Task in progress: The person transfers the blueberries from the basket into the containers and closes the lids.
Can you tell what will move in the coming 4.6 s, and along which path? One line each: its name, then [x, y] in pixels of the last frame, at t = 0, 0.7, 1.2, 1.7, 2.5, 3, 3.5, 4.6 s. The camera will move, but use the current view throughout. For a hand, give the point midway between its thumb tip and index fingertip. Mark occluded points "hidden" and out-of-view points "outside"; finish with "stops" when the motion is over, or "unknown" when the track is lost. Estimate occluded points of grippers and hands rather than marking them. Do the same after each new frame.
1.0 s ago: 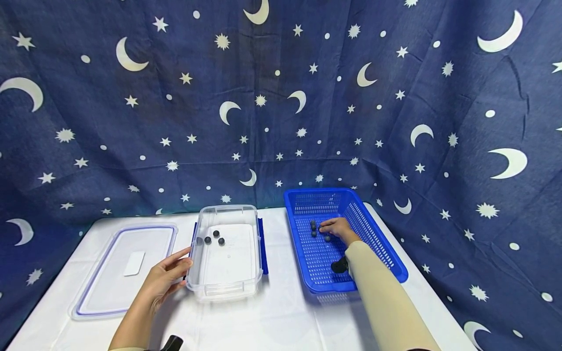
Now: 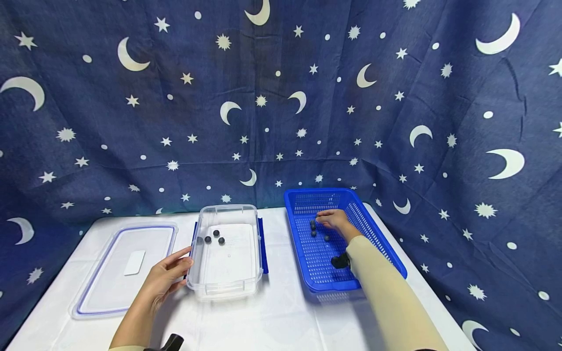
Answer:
blueberry: [317, 219] hidden hidden hidden hidden hidden hidden [226, 218]
right hand: [319, 218] [309, 208] [300, 201] [289, 199] [265, 197] [251, 203] [243, 207] [225, 216]

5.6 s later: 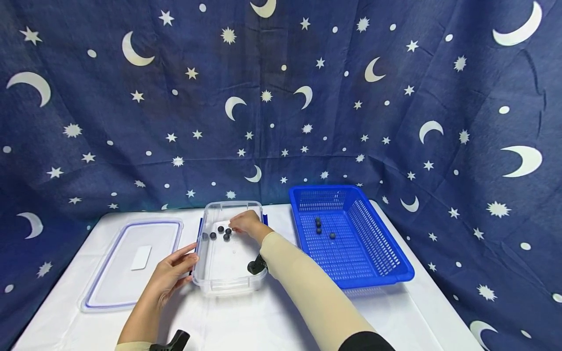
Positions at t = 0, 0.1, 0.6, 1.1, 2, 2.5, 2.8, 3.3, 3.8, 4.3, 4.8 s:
right hand: [229, 225] [228, 221] [257, 188] [312, 175] [328, 205] [321, 217] [320, 219] [321, 220] [321, 219] [322, 217] [326, 212]

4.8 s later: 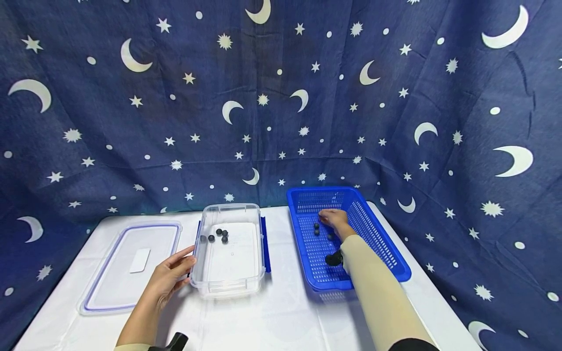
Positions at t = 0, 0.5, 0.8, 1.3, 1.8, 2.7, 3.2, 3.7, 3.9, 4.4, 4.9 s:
blueberry: [321, 215] [317, 211] [314, 208] [304, 200] hidden hidden hidden [233, 210] [231, 214] [228, 224] [230, 234]
right hand: [323, 214] [320, 208] [317, 204] [305, 197] [291, 190] [258, 193] [242, 197] [232, 208] [229, 214] [228, 224] [230, 233]

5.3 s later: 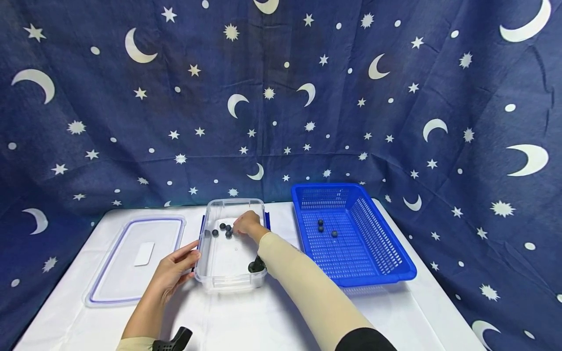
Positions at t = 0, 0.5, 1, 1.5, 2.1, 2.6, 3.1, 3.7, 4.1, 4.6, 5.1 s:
blueberry: [321, 222] [321, 222] [321, 222] [321, 222] [321, 222] [320, 223] [321, 223] [321, 208] [317, 202] [309, 195] hidden
right hand: [235, 230] [241, 201] [302, 181] [326, 198] [324, 218] [322, 221] [322, 221] [323, 206] [319, 200] [311, 191] [301, 188]

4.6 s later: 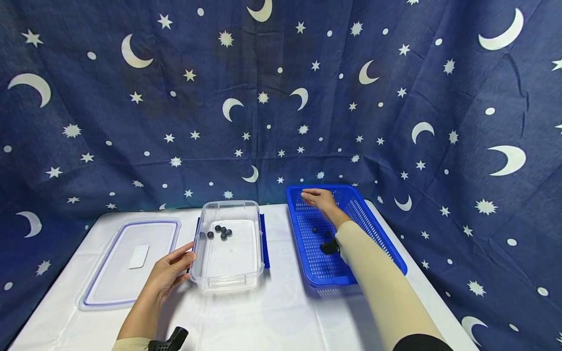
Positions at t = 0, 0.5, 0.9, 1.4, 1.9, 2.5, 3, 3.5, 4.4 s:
blueberry: [303, 196] hidden hidden hidden hidden hidden [235, 202] [231, 205] [222, 219]
right hand: [305, 193] [295, 189] [287, 188] [275, 189] [262, 190] [245, 195] [235, 203] [231, 206] [221, 221]

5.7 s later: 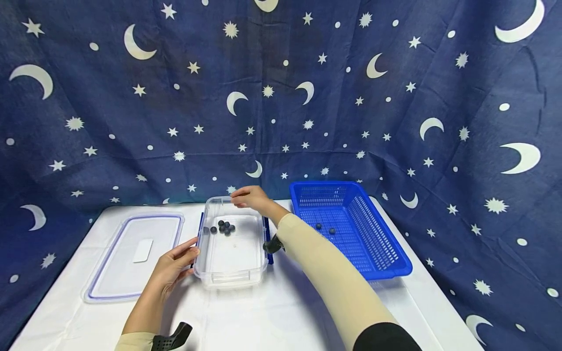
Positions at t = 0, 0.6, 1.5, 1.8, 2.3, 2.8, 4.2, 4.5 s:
blueberry: [332, 231] [332, 231] [332, 231] [333, 230] [332, 230] [333, 225] [303, 202] hidden
right hand: [233, 199] [315, 192] [336, 227] [335, 231] [334, 232] [334, 226] [305, 200] [294, 196]

